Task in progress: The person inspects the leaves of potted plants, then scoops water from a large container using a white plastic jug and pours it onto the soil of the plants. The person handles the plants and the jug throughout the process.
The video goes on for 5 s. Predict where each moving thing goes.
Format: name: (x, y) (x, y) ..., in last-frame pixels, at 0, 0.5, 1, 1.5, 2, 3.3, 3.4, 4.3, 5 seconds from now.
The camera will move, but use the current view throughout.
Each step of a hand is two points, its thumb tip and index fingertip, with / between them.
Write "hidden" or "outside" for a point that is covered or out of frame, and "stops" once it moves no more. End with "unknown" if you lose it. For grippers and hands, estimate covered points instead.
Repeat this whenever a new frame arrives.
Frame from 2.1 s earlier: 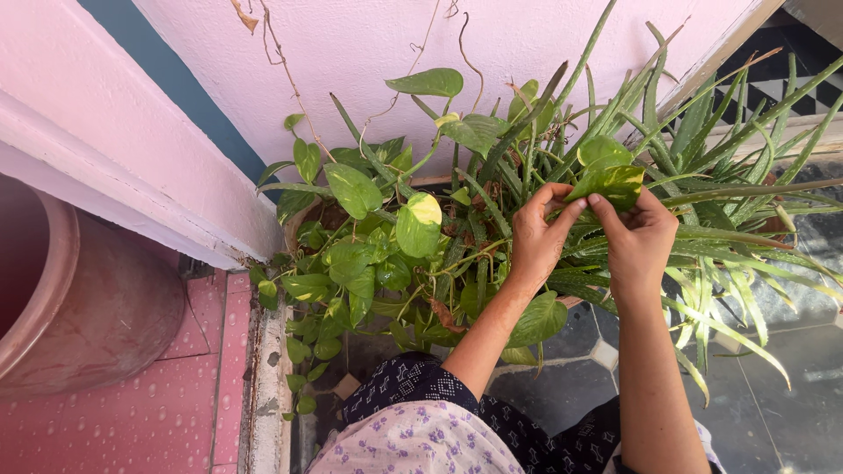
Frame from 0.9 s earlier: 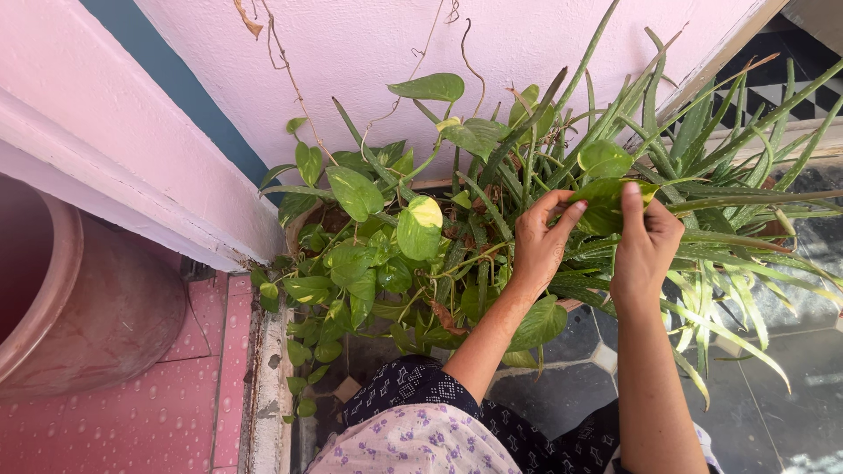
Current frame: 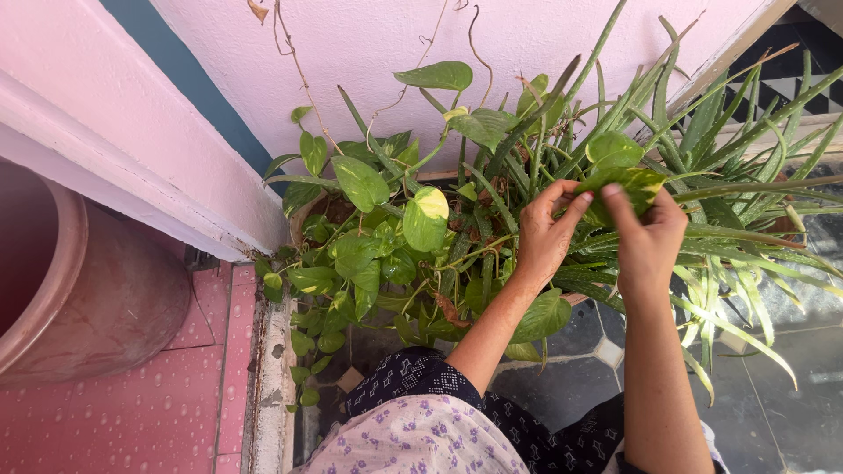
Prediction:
right hand: (613, 190)/(612, 185) (642, 181)/(612, 189) (616, 189)/(610, 184) (600, 199)/(602, 188) (605, 195)/(603, 187) (613, 188)/(608, 185) (605, 194)/(606, 186) stops

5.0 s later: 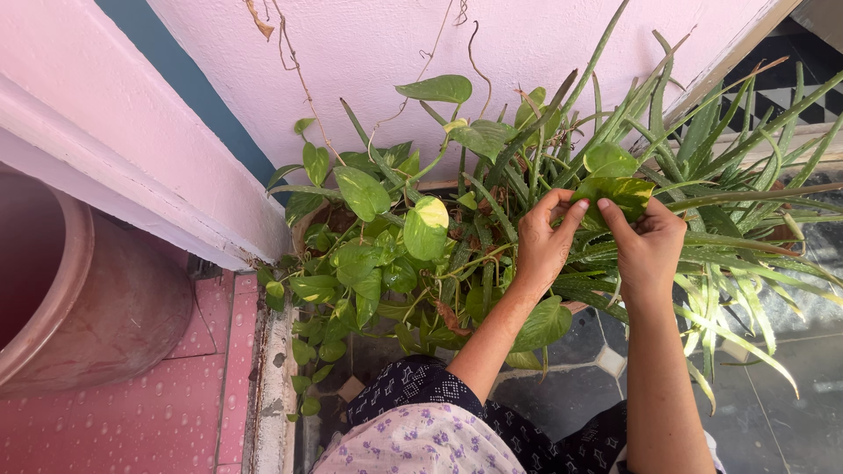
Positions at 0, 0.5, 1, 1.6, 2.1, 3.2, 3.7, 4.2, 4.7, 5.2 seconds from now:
left hand: (583, 204)/(584, 202) (584, 204)/(583, 201) (587, 207)/(584, 203) (583, 205)/(583, 197) (577, 207)/(579, 195) (507, 193)/(504, 163) (478, 190)/(457, 147) (466, 198)/(443, 148) (481, 156)/(461, 108) (541, 90)/(534, 77)
right hand: (603, 203)/(608, 194) (601, 205)/(606, 193) (630, 193)/(613, 194) (632, 192)/(617, 192) (604, 201)/(603, 189) (593, 162)/(595, 139) (497, 183)/(504, 153) (485, 186)/(497, 148) (504, 156)/(527, 93) (548, 102)/(553, 80)

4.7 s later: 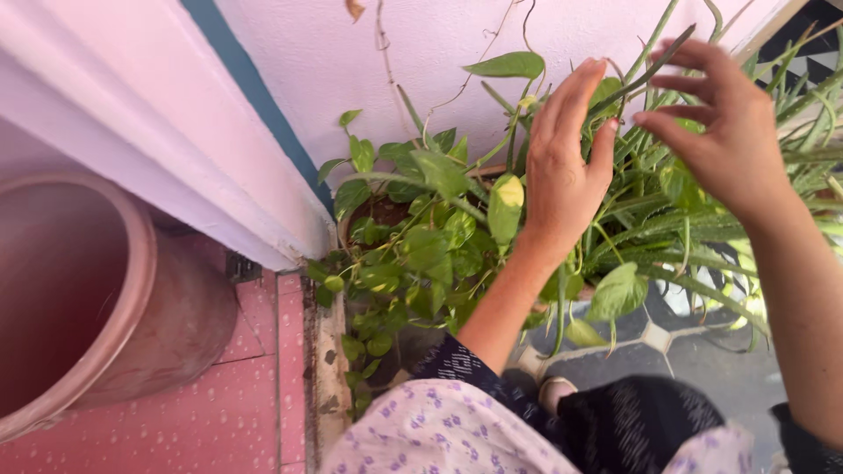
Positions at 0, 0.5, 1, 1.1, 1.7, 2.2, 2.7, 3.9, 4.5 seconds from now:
left hand: (609, 120)/(597, 74) (664, 48)/(656, 36) outside outside unknown
right hand: (639, 115)/(664, 49) (663, 60)/(670, 38) outside outside unknown

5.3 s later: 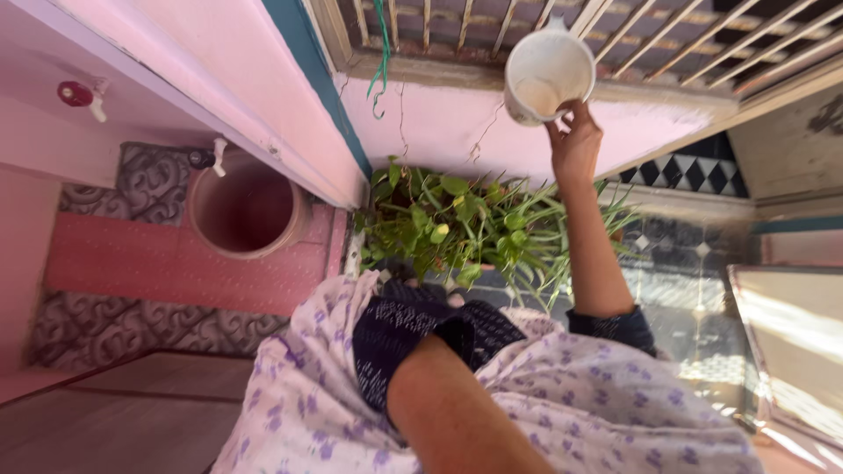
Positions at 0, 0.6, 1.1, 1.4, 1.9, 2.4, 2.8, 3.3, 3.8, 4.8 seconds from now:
white plastic jug: (549, 75) (527, 135) (532, 65) (539, 67) (541, 72) (559, 74) (569, 70) stops
left hand: (630, 417)/(685, 379) (649, 395)/(706, 335) (685, 461)/(740, 382) (693, 439)/(743, 354) (775, 307)/(799, 193) (539, 98)/(529, 59) (540, 98)/(517, 59) (538, 96)/(519, 60) (537, 93)/(526, 60) (534, 108)/(527, 66)
right hand: (547, 120)/(562, 107) (530, 176)/(543, 164) (531, 108)/(548, 96) (536, 113)/(552, 102) (541, 113)/(555, 104) (556, 119)/(569, 107) (565, 119)/(579, 107) (572, 121)/(586, 109) (572, 122)/(587, 112) (568, 137)/(576, 125)

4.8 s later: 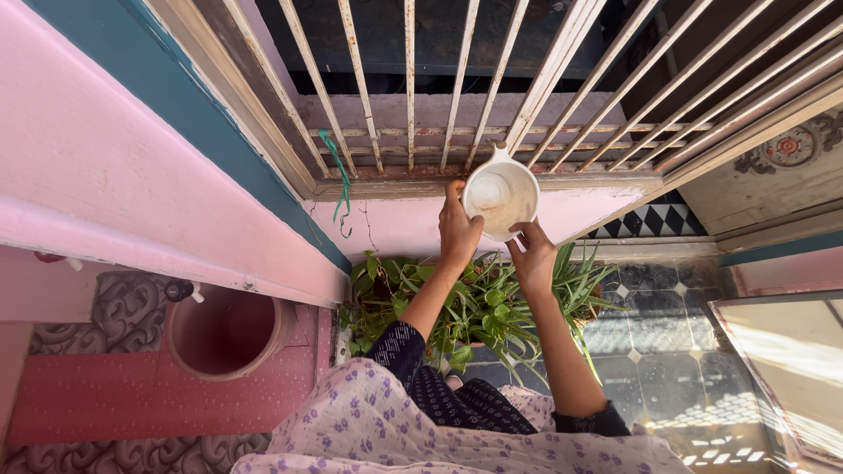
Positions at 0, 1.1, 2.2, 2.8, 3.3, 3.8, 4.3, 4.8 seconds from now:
white plastic jug: (501, 198) (519, 250) (524, 287) (524, 285) (516, 291) (518, 292) (517, 288) (498, 290)
left hand: (477, 219)/(463, 187) (494, 234)/(486, 220) (494, 263)/(477, 256) (484, 282)/(474, 289) (480, 294)/(473, 308) (484, 296)/(478, 307) (483, 289)/(475, 301) (457, 304)/(456, 295)
right hand: (512, 239)/(516, 229) (540, 293)/(549, 278) (564, 310)/(563, 291) (570, 308)/(572, 276) (566, 307)/(564, 275) (569, 304)/(567, 272) (568, 301)/(566, 268) (551, 301)/(548, 270)

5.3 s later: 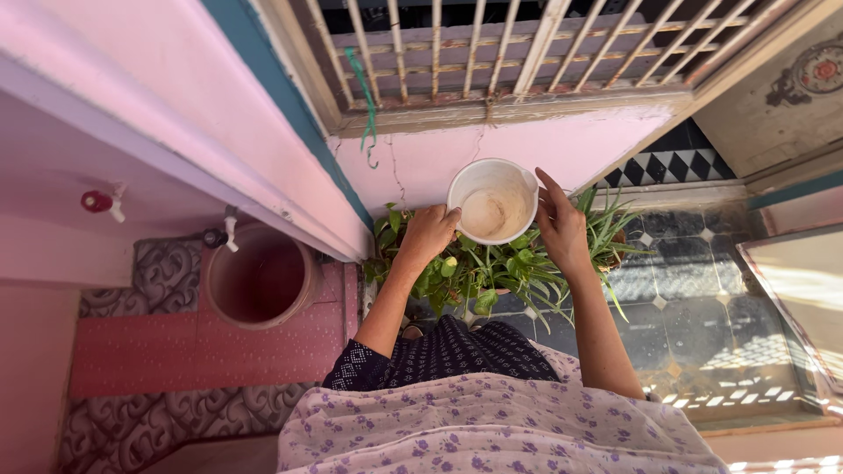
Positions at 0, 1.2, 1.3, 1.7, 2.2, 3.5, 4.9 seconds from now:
white plastic jug: (493, 201) (387, 230) (385, 232) (360, 250) (312, 267) (269, 255) (324, 245)
left hand: (457, 216)/(456, 215) (363, 257)/(356, 263) (360, 261)/(356, 274) (338, 285)/(333, 288) (289, 304)/(286, 302) (243, 285)/(243, 284) (294, 269)/(287, 265)
right hand: (541, 208)/(540, 170) (422, 261)/(417, 244) (421, 261)/(417, 244) (402, 271)/(394, 256) (353, 288)/(345, 273) (303, 280)/(295, 260) (354, 274)/(349, 224)

